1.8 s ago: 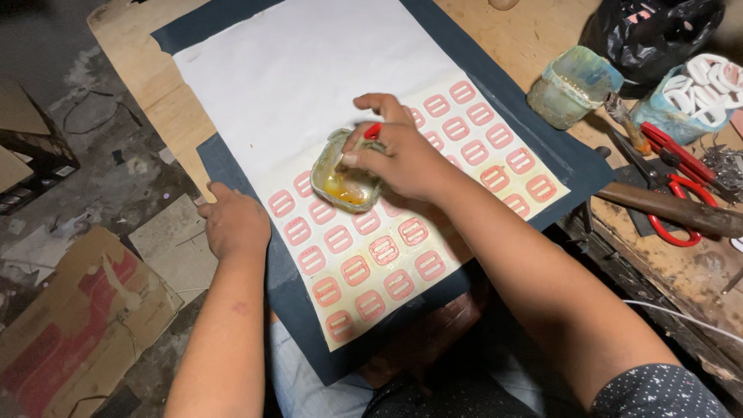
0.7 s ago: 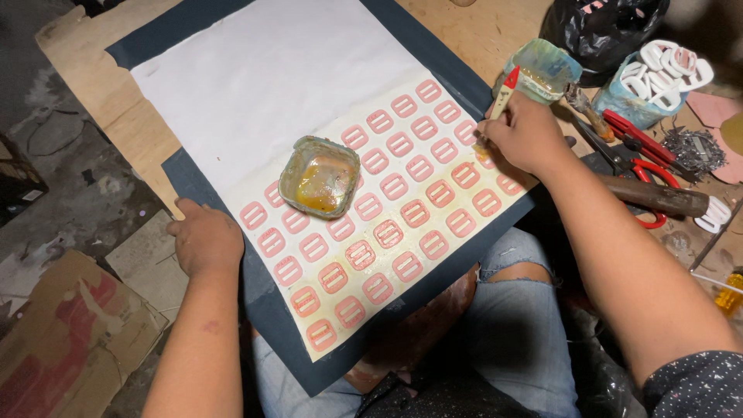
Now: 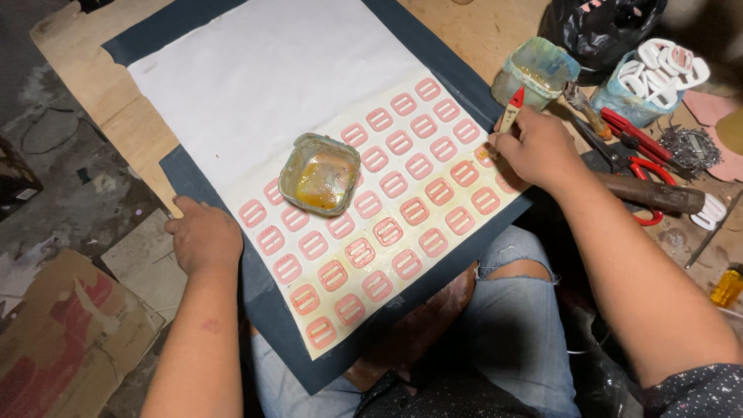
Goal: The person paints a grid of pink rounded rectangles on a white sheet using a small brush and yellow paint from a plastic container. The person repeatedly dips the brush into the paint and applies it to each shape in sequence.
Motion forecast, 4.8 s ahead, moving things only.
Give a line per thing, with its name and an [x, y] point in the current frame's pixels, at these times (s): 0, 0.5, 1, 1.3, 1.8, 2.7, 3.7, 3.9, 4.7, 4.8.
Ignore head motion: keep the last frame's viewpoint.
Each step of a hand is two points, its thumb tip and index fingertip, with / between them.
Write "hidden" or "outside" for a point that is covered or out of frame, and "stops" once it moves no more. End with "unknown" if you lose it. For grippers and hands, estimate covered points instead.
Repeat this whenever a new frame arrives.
small wooden paintbrush with red tip: [504, 123] [505, 104] [497, 117] [496, 114] [508, 111] [495, 129] [519, 121] [517, 121] [541, 113] [528, 119]
right hand: [492, 136]/[506, 129] [491, 116]/[502, 108] [483, 129]/[491, 121] [479, 129]/[476, 126] [493, 124]/[499, 119] [477, 144]/[495, 143] [493, 126]/[493, 127] [500, 134]/[513, 131] [515, 120]/[518, 120] [507, 131]/[512, 129]

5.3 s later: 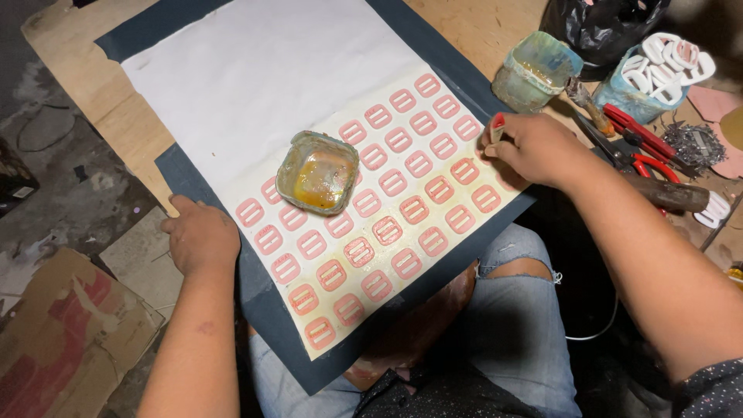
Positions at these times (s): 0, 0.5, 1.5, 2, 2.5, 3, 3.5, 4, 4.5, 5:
small wooden paintbrush with red tip: [493, 135] [510, 167] [505, 154] [511, 144] [539, 121] [543, 127] [513, 155] [519, 162] [537, 126] [516, 116]
right hand: [496, 146]/[495, 142] [502, 167]/[500, 158] [498, 158]/[497, 150] [492, 151]/[491, 144] [517, 125]/[517, 129] [520, 123]/[526, 123] [486, 148]/[511, 161] [497, 155]/[519, 167] [513, 120]/[524, 122] [485, 110]/[499, 111]

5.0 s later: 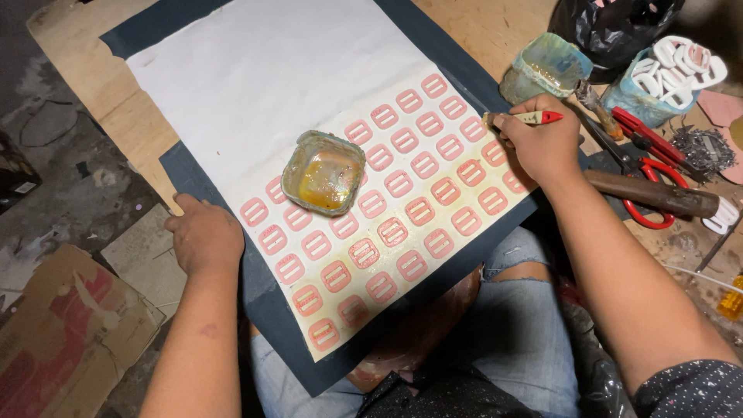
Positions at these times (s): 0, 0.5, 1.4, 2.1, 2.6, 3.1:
small wooden paintbrush with red tip: [524, 118] [526, 128] [502, 132] [488, 114] [504, 113] [510, 134]
left hand: [208, 205]/[172, 198] [208, 205]/[172, 198] [211, 206]/[172, 198] [208, 204]/[172, 197] [208, 205]/[172, 198] [188, 220]/[151, 215]
right hand: [493, 112]/[506, 113] [499, 136]/[508, 134] [480, 143]/[490, 138] [473, 128]/[477, 125] [487, 125]/[489, 127] [491, 145]/[497, 138]

